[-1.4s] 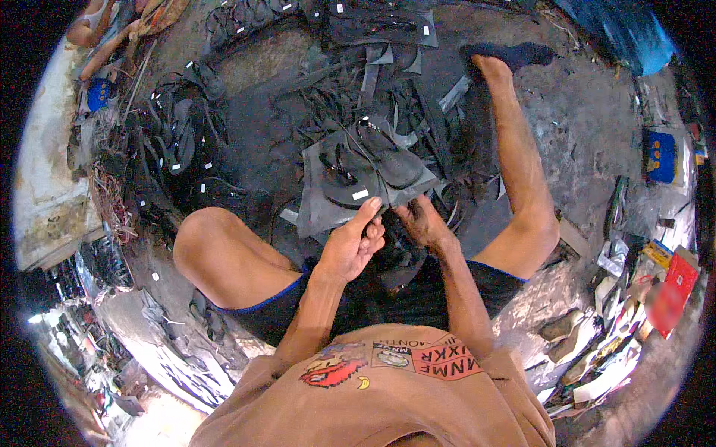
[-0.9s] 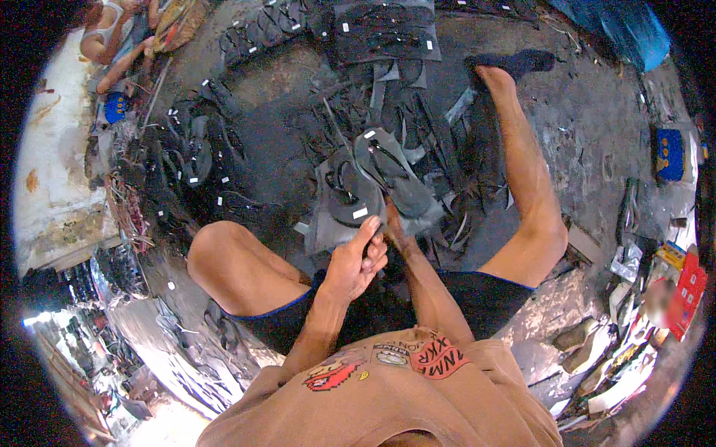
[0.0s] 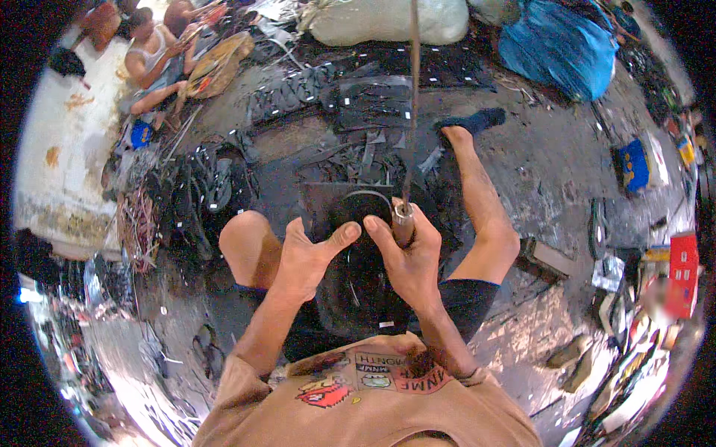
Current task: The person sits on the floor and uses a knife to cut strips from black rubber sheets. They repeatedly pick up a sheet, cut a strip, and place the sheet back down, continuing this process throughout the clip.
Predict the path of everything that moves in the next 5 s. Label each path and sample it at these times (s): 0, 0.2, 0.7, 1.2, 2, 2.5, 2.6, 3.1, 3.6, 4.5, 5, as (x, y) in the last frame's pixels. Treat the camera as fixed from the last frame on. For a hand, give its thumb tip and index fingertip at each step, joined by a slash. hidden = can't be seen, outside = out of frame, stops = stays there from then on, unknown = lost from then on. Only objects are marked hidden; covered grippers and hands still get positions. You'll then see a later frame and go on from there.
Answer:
black flip-flop on rubber sheet: (360, 263) (309, 290) (312, 310) (305, 294) (290, 170) (314, 183) (316, 196) (321, 226) (311, 231) (309, 221) (314, 300)
long knife with wooden handle: (412, 140) (410, 177) (350, 262) (288, 227) (376, 113) (378, 224) (373, 210) (342, 235) (353, 286) (393, 159) (359, 274)
left hand: (347, 232)/(339, 214) (300, 232)/(307, 221) (301, 259)/(306, 247) (297, 251)/(291, 236) (305, 160)/(313, 153) (321, 178)/(325, 175) (324, 194)/(329, 191) (342, 251)/(334, 230) (309, 227)/(317, 228) (307, 240)/(320, 242) (282, 239)/(292, 230)
right hand: (371, 220)/(382, 205) (406, 260)/(404, 245) (395, 303)/(400, 295) (347, 242)/(346, 218) (395, 189)/(374, 167) (397, 280)/(402, 277) (398, 269)/(405, 265) (379, 284)/(387, 269) (390, 327)/(393, 323) (364, 222)/(370, 219) (406, 333)/(404, 322)

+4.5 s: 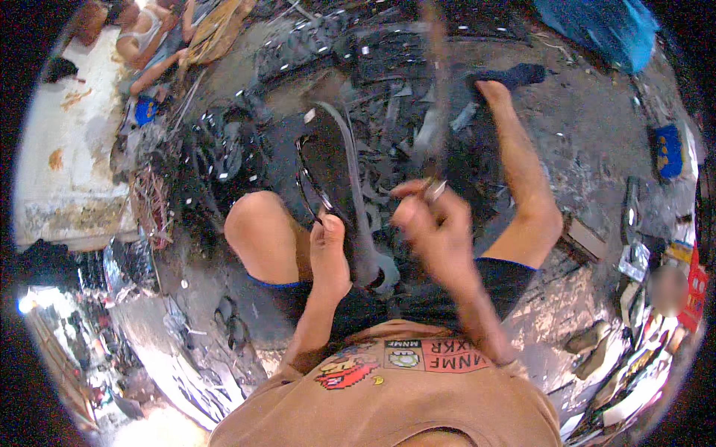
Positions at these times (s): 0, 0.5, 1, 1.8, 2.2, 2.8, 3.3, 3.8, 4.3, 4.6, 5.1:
black flip-flop on rubber sheet: (336, 190) (342, 289) (352, 291) (329, 244) (389, 148) (344, 210) (338, 235) (339, 237) hidden hidden hidden
black flip-flop on rubber sheet: (459, 177) (459, 177) (459, 177) (459, 177) (459, 177) (459, 177) (459, 177) (459, 177) (459, 177) (459, 177) (406, 169)
long knife with wooden handle: (439, 123) (391, 251) (369, 237) (428, 118) (455, 116) (423, 250) (347, 217) (334, 219) (617, 280) (596, 296) (572, 237)
left hand: (334, 215)/(349, 212) (303, 221)/(316, 207) (342, 247)/(344, 227) (344, 230)/(364, 194) (342, 174)/(384, 155) (360, 226)/(351, 203) (363, 261)/(348, 237) (359, 271)/(357, 244) (270, 168)/(277, 155) (485, 187)/(444, 171) (427, 217)/(419, 190)
right hand: (402, 198)/(408, 192) (439, 321)/(436, 306) (420, 290)/(422, 283) (438, 229)/(448, 168) (466, 230)/(465, 182) (454, 309)/(460, 304) (402, 270)/(405, 264) (391, 258)/(396, 253) (625, 277)/(607, 264) (599, 303)/(584, 293) (562, 262)/(545, 253)

